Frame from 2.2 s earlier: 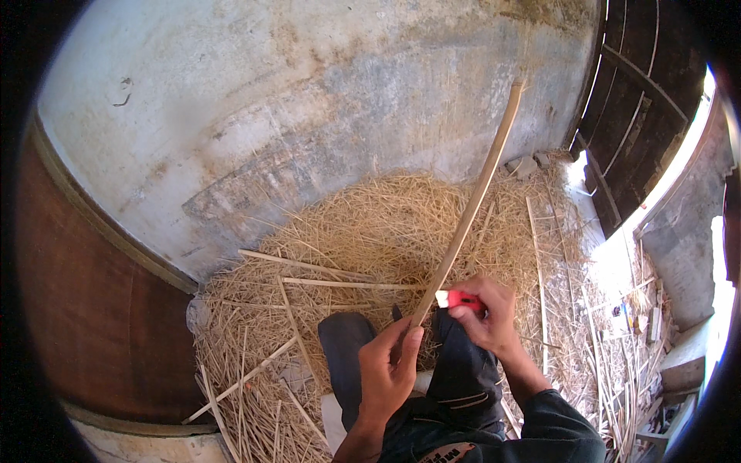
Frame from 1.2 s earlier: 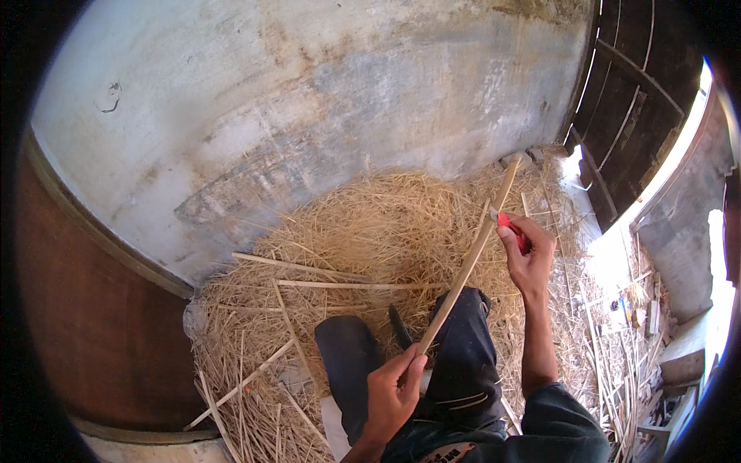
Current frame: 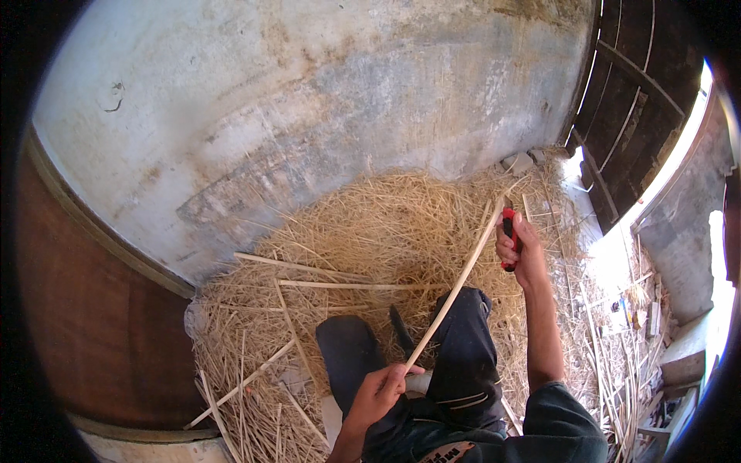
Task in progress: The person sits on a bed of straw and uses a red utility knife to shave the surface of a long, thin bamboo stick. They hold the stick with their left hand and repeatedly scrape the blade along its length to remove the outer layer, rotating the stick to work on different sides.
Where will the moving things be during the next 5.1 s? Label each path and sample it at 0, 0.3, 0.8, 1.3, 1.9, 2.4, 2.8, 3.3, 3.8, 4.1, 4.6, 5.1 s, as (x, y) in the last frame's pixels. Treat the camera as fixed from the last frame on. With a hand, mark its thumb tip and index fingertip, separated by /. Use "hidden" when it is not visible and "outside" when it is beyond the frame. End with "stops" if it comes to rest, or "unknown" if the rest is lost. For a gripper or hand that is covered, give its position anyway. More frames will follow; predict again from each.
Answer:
long thin bamboo stick: (460, 284) (454, 277) (457, 231) (456, 220) (459, 246) (446, 272) (416, 246) (443, 215) (446, 217) (448, 229) (446, 248) (449, 223)
red utility knife: (509, 234) (508, 240) (448, 311) (440, 315) (467, 279) (507, 204) (457, 292) (428, 322) (429, 320) (441, 305) (483, 252) (433, 322)
left hand: (401, 367)/(419, 370) (402, 356)/(424, 368) (414, 336)/(421, 328) (418, 335)/(417, 321) (416, 349)/(419, 335) (405, 366)/(416, 361) (408, 338)/(413, 334) (415, 330)/(417, 327) (414, 332)/(412, 324) (417, 337)/(411, 329) (409, 345)/(409, 330) (418, 333)/(411, 318)
right hand: (520, 212)/(497, 223) (516, 224)/(493, 231) (439, 320)/(443, 301) (431, 322)/(436, 303) (460, 278)/(465, 266) (503, 205)/(500, 200) (446, 297)/(447, 285) (422, 330)/(424, 311) (425, 328)/(429, 308) (442, 300)/(448, 285) (475, 255)/(475, 250) (425, 330)/(430, 309)

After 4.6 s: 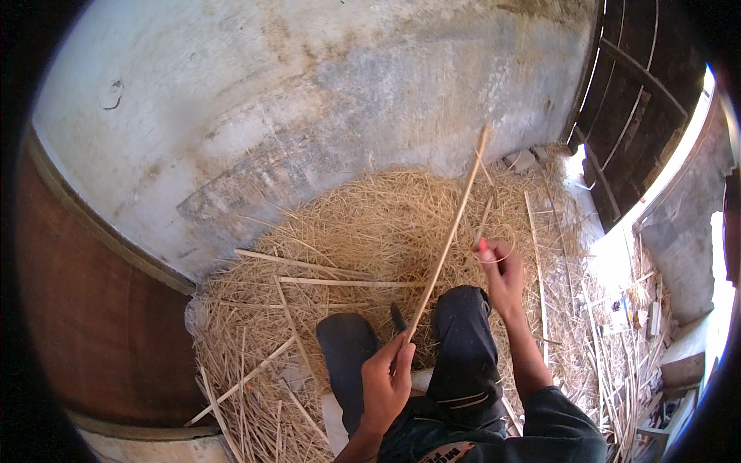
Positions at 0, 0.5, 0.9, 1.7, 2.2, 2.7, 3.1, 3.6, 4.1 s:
long thin bamboo stick: (448, 245) (451, 221) (454, 236) (450, 284) (452, 293) (457, 296) (457, 308) (426, 288) (425, 296)
red utility knife: (485, 250) (434, 321) (455, 297) (505, 214) (517, 226) (523, 234) (528, 238) (486, 260) (500, 235)
left hand: (410, 343)/(410, 328) (419, 332)/(412, 316) (418, 338)/(412, 324) (407, 370)/(404, 361) (419, 359)/(408, 334) (412, 363)/(403, 339) (417, 371)/(423, 357) (396, 353)/(387, 337) (389, 352)/(381, 335)
right hand: (477, 253)/(477, 248) (426, 328)/(431, 307) (439, 308)/(448, 288) (489, 218)/(492, 211) (510, 227)/(511, 221) (527, 243)/(511, 234) (512, 234)/(523, 226) (498, 253)/(471, 263) (481, 230)/(477, 234)

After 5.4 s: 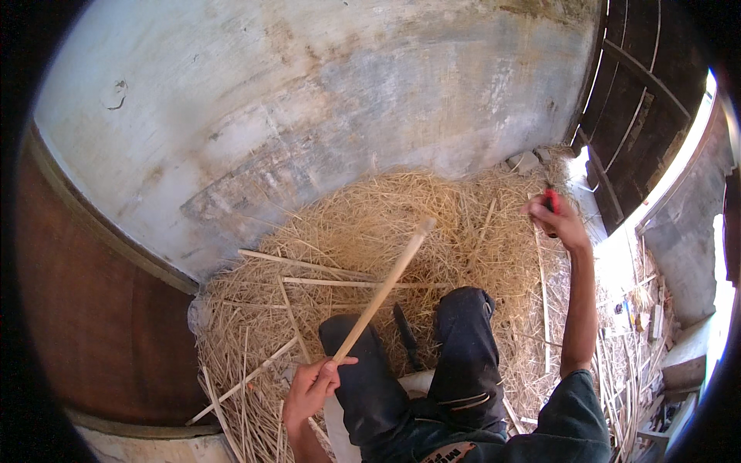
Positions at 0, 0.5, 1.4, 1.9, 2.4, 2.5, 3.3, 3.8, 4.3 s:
long thin bamboo stick: (376, 302) (442, 274) (452, 213) (461, 209) (450, 205) (449, 206) (439, 215) (451, 267) (447, 251)
red utility knife: (551, 208) (491, 246) (463, 304) (445, 316) (437, 320) (438, 318) (436, 314) (508, 209) (472, 262)
left hand: (335, 361)/(352, 363) (398, 344)/(416, 341) (409, 333)/(422, 329) (422, 333)/(426, 329) (427, 323)/(424, 332) (425, 323)/(424, 333) (412, 333)/(416, 351) (409, 369)/(411, 386) (408, 340)/(415, 352)
right hand: (529, 213)/(530, 218) (466, 251)/(458, 244) (447, 318)/(454, 288) (440, 327)/(442, 301) (436, 331)/(438, 306) (436, 329)/(437, 306) (430, 325)/(433, 302) (495, 211)/(497, 204) (444, 271)/(441, 261)

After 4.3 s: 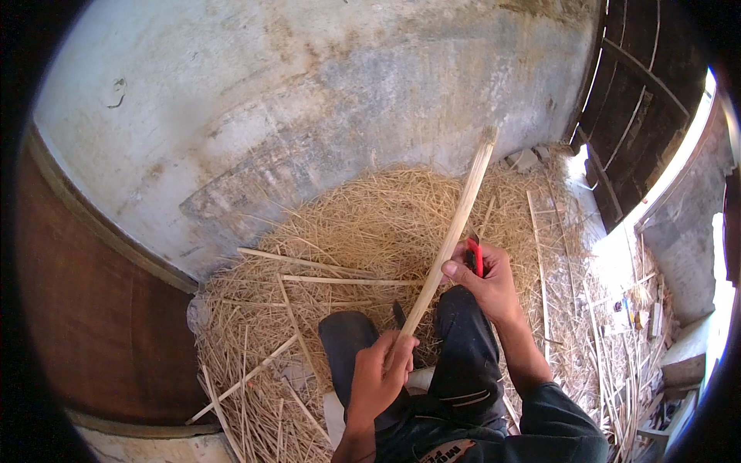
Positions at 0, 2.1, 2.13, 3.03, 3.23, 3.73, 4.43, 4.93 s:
long thin bamboo stick: (448, 247) (444, 234) (452, 229) (467, 267) (449, 262) (462, 254) (460, 241) (464, 247)
red utility knife: (474, 258) (442, 305) (438, 309) (512, 221) (514, 214) (479, 266) (442, 315) (482, 265)
left hand: (409, 336)/(416, 349) (410, 331)/(414, 324) (412, 331)/(414, 323) (413, 356)/(418, 345) (407, 358)/(414, 349) (416, 335)/(427, 324) (423, 320)/(424, 310) (420, 337)/(425, 324)
right hand: (445, 267)/(442, 257) (433, 314)/(437, 293) (430, 318)/(435, 296) (499, 214)/(502, 207) (509, 216)/(507, 214) (452, 273)/(448, 270) (433, 326)/(439, 301) (465, 275)/(472, 259)

